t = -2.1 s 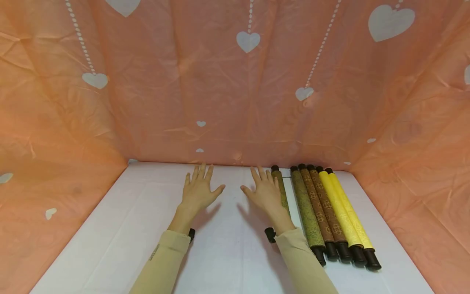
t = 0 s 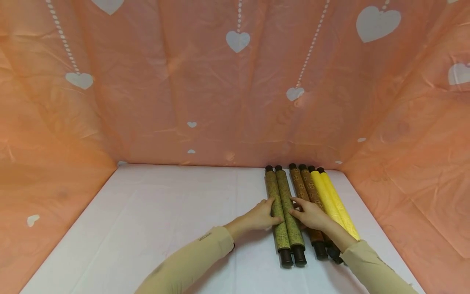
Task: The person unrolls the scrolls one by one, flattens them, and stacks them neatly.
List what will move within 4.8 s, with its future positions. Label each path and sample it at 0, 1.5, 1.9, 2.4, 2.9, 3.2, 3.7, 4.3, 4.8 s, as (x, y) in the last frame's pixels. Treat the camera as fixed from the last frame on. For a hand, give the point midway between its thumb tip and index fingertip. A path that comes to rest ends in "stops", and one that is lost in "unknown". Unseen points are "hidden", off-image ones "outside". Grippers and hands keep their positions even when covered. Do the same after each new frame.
green patterned scroll: (283, 211) (221, 221) (217, 227) (217, 228) (217, 229) (218, 229) (220, 230) stops
left hand: (276, 208) (217, 215) (214, 223) (213, 226) (213, 225) (215, 226) (214, 228) (209, 227) (205, 228)
right hand: (287, 205) (226, 214) (220, 220) (221, 224) (219, 223) (220, 226) (227, 224) (231, 225) (238, 225)

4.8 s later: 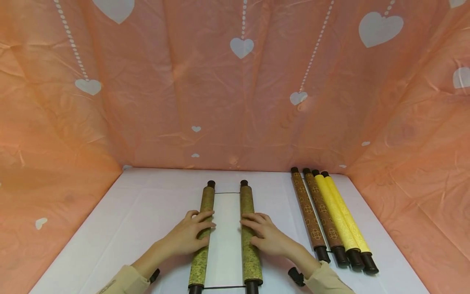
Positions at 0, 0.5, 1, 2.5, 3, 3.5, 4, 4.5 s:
left hand: (209, 232) (206, 234) (198, 231) (183, 229) (175, 232) (163, 228) (160, 229) (146, 228)
right hand: (243, 229) (249, 229) (259, 227) (274, 227) (282, 227) (282, 226) (281, 230) (289, 228)

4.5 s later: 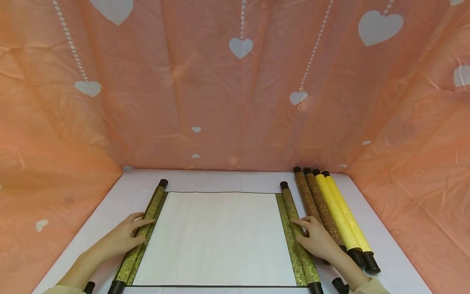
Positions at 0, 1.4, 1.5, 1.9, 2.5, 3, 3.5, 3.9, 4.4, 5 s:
green patterned scroll: (220, 233) (197, 212) stops
left hand: (147, 230) (125, 207) (127, 207) (130, 207) (130, 211) (145, 204) (200, 192) (253, 195) (293, 212) (307, 220)
right hand: (290, 228) (266, 204) (266, 204) (265, 205) (264, 207) (267, 207) (296, 200) (321, 207) (322, 212) (316, 214)

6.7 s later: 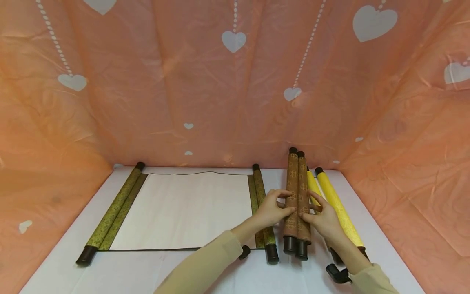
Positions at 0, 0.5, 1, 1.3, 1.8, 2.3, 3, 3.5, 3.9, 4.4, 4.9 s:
brown patterned scroll: (297, 200) (277, 192) (243, 193) (229, 196) (225, 196) stops
left hand: (291, 202) (269, 198) (232, 201) (220, 198) (215, 192) (209, 188) (215, 192) (207, 191) (202, 189) (201, 190) (192, 190)
right hand: (301, 203) (284, 193) (246, 194) (233, 196) (227, 197) (234, 195) (232, 195) (237, 193) (242, 191) (243, 191) (248, 192)

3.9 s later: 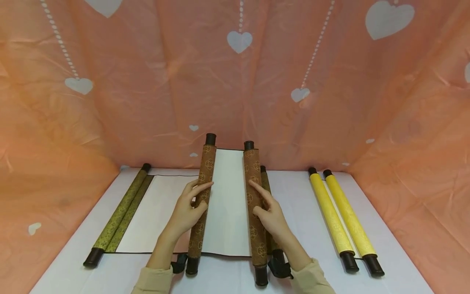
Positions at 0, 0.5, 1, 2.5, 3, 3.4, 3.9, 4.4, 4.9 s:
left hand: (207, 193) (206, 194) (197, 194) (194, 193) (190, 193) (188, 192) (178, 190) (170, 190) (168, 189)
right hand: (248, 195) (249, 195) (253, 196) (261, 191) (269, 190) (269, 188) (277, 187) (281, 185) (282, 184)

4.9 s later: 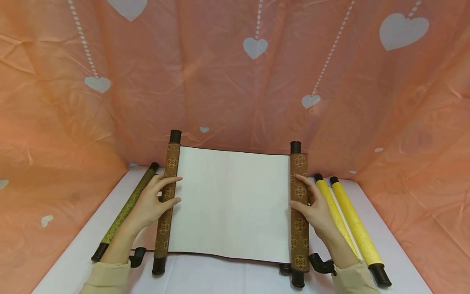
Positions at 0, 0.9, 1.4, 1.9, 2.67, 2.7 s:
brown patterned scroll: (232, 203) (236, 207) (239, 208) (239, 209) (235, 208) (235, 208)
left hand: (177, 188) (168, 187) (169, 186) (165, 188) (154, 184) (153, 184)
right hand: (290, 189) (301, 190) (307, 190) (310, 191) (316, 187) (316, 187)

